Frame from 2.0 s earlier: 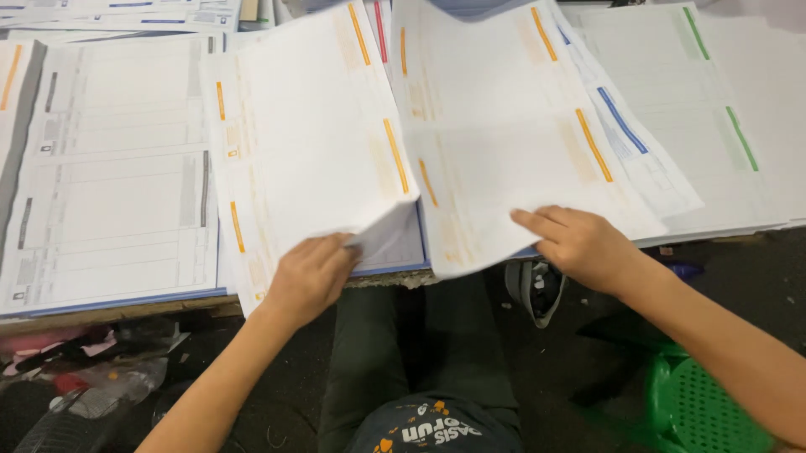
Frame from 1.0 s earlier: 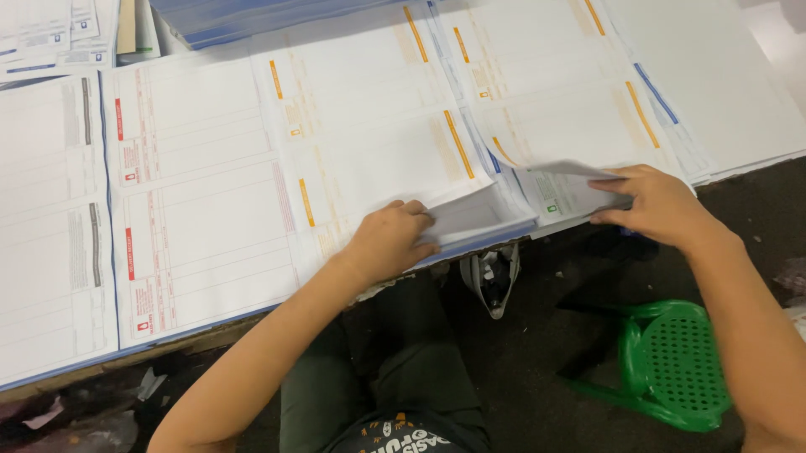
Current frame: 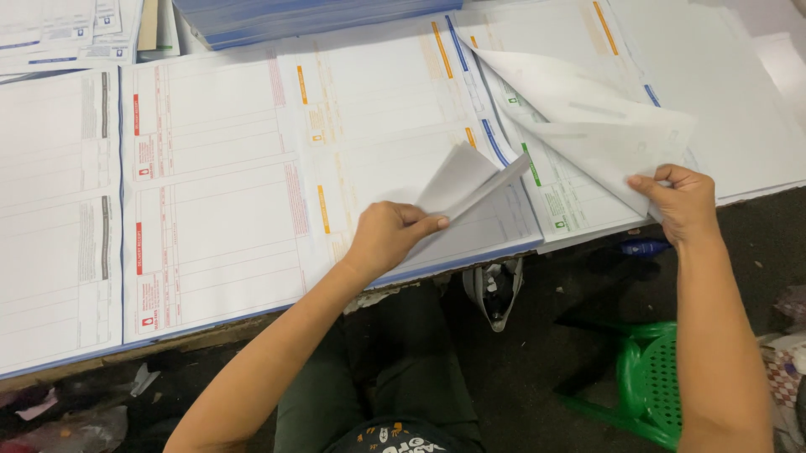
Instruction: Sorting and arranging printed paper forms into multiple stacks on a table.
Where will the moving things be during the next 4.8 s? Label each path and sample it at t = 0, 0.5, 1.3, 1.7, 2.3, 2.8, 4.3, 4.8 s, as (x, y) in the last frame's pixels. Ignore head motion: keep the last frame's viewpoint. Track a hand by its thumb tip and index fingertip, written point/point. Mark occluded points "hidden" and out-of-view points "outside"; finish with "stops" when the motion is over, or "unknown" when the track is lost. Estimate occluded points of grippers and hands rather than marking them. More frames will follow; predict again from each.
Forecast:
set of printed forms with orange-marked top sheet: (573, 101) (577, 98) (635, 96) (501, 125) (418, 147) (519, 138) (579, 108) (588, 103)
set of printed forms with orange-marked top sheet: (388, 141) (391, 136) (437, 152) (430, 150) hidden hidden hidden hidden
left hand: (442, 228)/(430, 229) (431, 221)/(422, 213) (469, 270)/(497, 258) (432, 265)/(443, 257) (436, 262)/(445, 248) (393, 243)/(387, 212) stops
right hand: (629, 178)/(638, 182) (631, 167)/(637, 174) (715, 147)/(777, 114) (518, 222)/(495, 210) (467, 224)/(456, 195) (571, 248)/(575, 253) (616, 206)/(622, 204) (637, 187)/(640, 193)

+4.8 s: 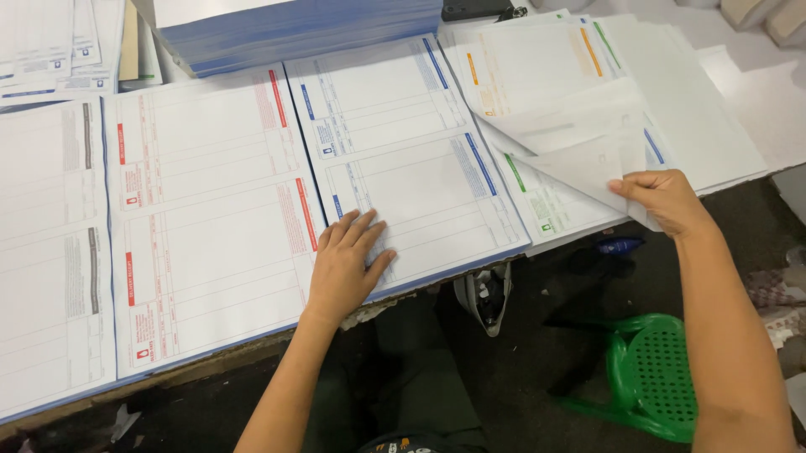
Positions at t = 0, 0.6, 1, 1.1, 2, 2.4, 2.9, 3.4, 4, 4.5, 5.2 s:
set of printed forms with orange-marked top sheet: (560, 113) (547, 62) (408, 116) (348, 154) (298, 150) (279, 150) (278, 181) (275, 178) (261, 150) (383, 213) (740, 82)
left hand: (391, 252)/(380, 223) (390, 244)/(379, 215) (159, 186)/(178, 145) (95, 219)/(139, 179) (100, 226)/(95, 211) (77, 248)/(55, 240) (57, 252)/(9, 238) (16, 234)/outside (50, 242)/(32, 241) (220, 205)/(221, 208) (468, 196)/(474, 174)
right hand: (611, 188)/(614, 194) (611, 76)/(610, 68) unknown

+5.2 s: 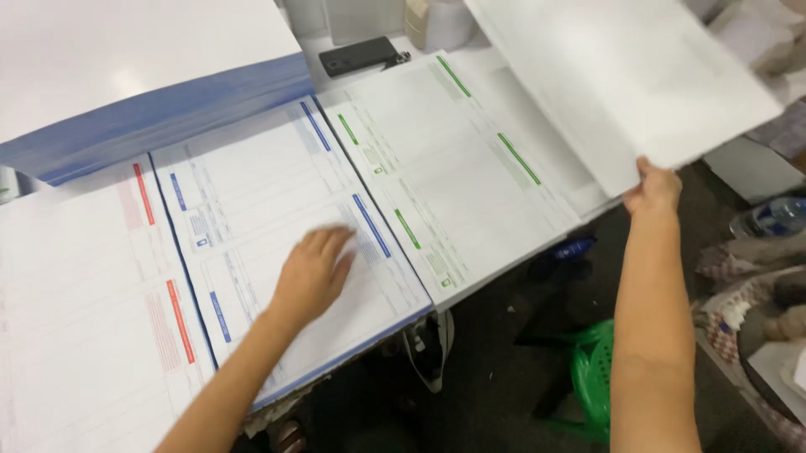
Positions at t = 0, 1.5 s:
set of printed forms with orange-marked top sheet: (617, 69) (536, 117)
left hand: (353, 254)/(354, 229) (327, 267)/(330, 255)
right hand: (641, 158)/(640, 152) (597, 196)/(605, 186)

